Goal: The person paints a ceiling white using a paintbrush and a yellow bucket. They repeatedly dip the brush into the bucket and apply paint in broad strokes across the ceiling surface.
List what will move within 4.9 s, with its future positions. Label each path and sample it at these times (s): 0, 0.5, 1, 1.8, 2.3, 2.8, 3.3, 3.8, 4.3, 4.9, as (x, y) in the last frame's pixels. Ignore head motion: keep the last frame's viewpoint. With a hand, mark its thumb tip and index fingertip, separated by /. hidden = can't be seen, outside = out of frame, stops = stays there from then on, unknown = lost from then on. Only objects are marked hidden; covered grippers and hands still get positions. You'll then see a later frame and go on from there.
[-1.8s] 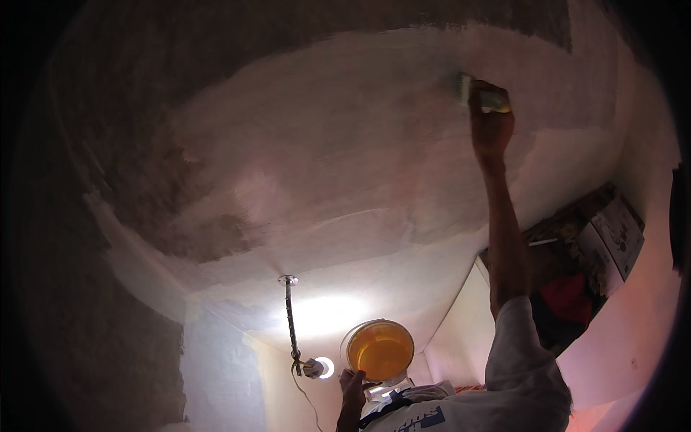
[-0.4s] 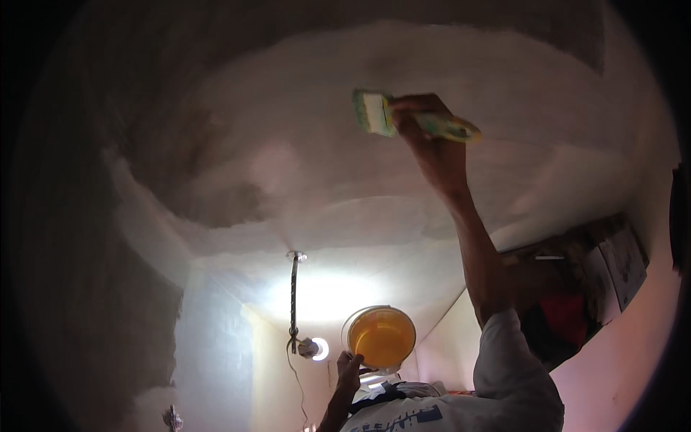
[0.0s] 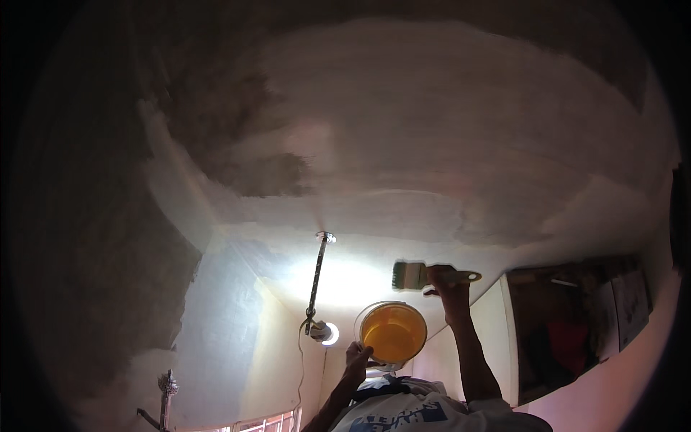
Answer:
green and yellow paintbrush: (430, 276) (393, 324) (391, 328) (387, 284) (248, 212) (258, 203) (306, 210) (319, 203) (258, 206) (234, 209)
yellow paint bucket: (393, 333) (400, 334) (393, 336) (383, 332) (382, 336) (375, 338) (379, 338) (381, 342) stops
left hand: (374, 347)/(366, 348) (378, 347)/(375, 340) (375, 349)/(371, 344) (365, 349)/(362, 345) (364, 353)/(362, 348) (362, 355)/(358, 353) (363, 354)/(360, 353) (367, 358)/(363, 354) stops
right hand: (431, 275)/(431, 270) (387, 330)/(387, 328) (388, 332)/(383, 329) (402, 285)/(396, 278) (248, 220)/(240, 213) (260, 211)/(255, 206) (305, 216)/(301, 209) (316, 227)/(311, 218) (255, 225)/(250, 215) (232, 225)/(227, 217)

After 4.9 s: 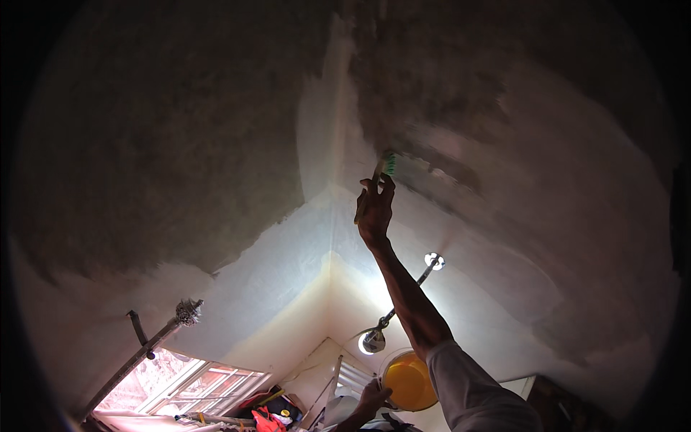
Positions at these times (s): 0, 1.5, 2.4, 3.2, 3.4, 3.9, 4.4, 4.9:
green and yellow paintbrush: (376, 180) (343, 176) (343, 183) (345, 163) (348, 151) (379, 173) (435, 204) (490, 235)
yellow paint bucket: (412, 380) (402, 385) stops
left hand: (393, 390)/(390, 382) (382, 392)/(385, 388) (377, 394)/(375, 391) (376, 390)/(372, 387) (375, 390)/(370, 387) (379, 394)/(374, 391) stops
right hand: (364, 194)/(365, 184) (339, 179)/(338, 173) (342, 187)/(340, 180) (342, 165)/(342, 156) (343, 159)/(342, 151) (375, 176)/(376, 168) (431, 206)/(432, 199) (485, 243)/(488, 233)

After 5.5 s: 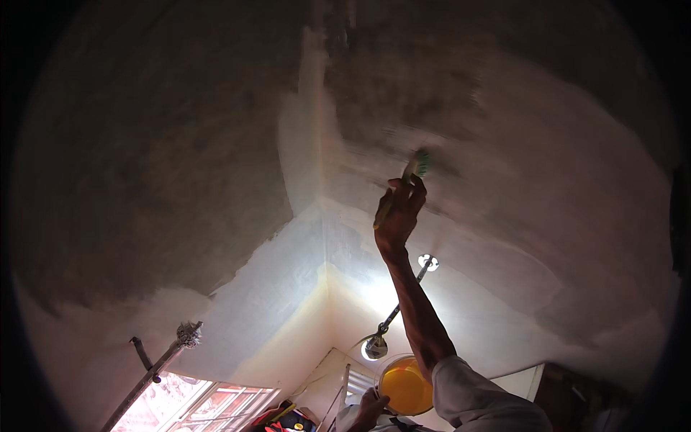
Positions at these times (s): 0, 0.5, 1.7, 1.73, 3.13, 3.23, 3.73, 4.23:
green and yellow paintbrush: (405, 181) (350, 164) (327, 143) (329, 143) (324, 138) (338, 147) (424, 192) (334, 153)
left hand: (389, 397)/(386, 391) (386, 394)/(380, 393) (378, 394)/(372, 391) stops
right hand: (391, 193)/(395, 182) (342, 177)/(345, 163) (326, 151)/(324, 143) (326, 151)/(324, 143) (317, 151)/(320, 140) (333, 155)/(335, 145) (416, 190)/(423, 182) (325, 158)/(330, 146)

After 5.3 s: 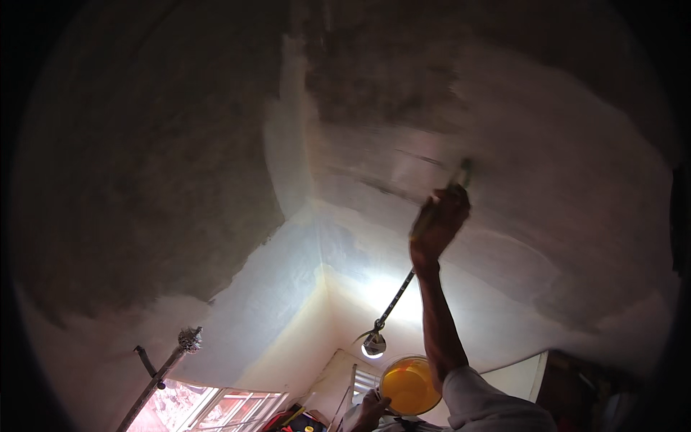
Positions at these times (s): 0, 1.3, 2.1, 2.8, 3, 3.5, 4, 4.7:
green and yellow paintbrush: (446, 194) (345, 161) (461, 219) (372, 231) (372, 238) (367, 251) (314, 201) (315, 204)
right hand: (433, 200)/(442, 191) (333, 170)/(340, 157) (455, 221)/(456, 212) (382, 220)/(371, 228) (375, 233)/(368, 236) (368, 263)/(371, 255) (317, 204)/(312, 213) (314, 208)/(310, 216)

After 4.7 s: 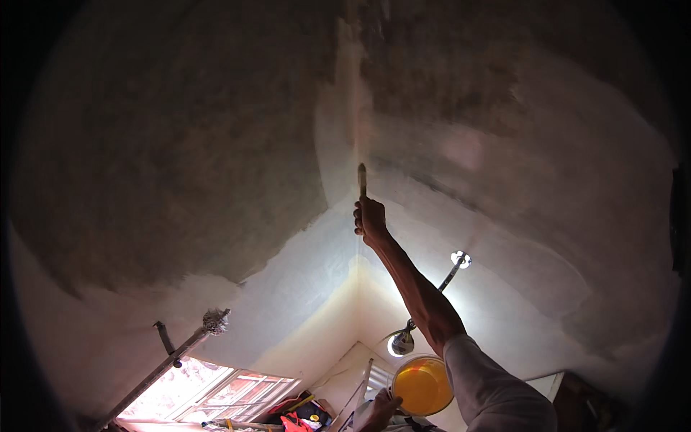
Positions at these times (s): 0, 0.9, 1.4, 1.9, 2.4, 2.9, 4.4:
green and yellow paintbrush: (363, 193) (365, 189) (407, 199) (452, 220) (385, 195) (423, 204) (362, 182)
right hand: (361, 198)/(357, 205) (364, 194)/(360, 201) (410, 201)/(403, 210) (439, 224)/(431, 227) (383, 198)/(377, 207) (427, 210)/(418, 219) (361, 190)/(358, 195)

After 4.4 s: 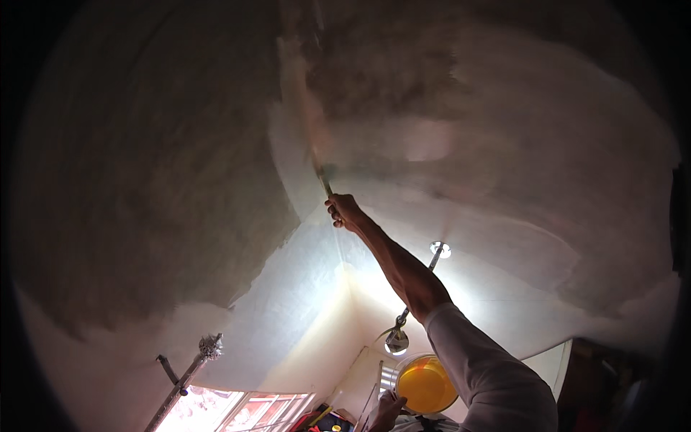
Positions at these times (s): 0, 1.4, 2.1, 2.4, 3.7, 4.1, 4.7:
green and yellow paintbrush: (329, 191) (432, 219) (464, 235) (415, 212) (467, 228) (438, 219) (510, 255)
yellow paint bucket: (426, 384) (435, 384) (436, 381) (434, 383) (436, 380) stops
left hand: (406, 397)/(403, 394) (413, 396)/(412, 384) (414, 394)/(412, 387) (413, 395)/(410, 389) (414, 393)/(411, 384) stops
right hand: (329, 199)/(327, 205) (423, 227)/(416, 235) (457, 244)/(446, 250) (407, 220)/(400, 228) (471, 236)/(460, 245) (428, 229)/(418, 237) (509, 261)/(495, 267)

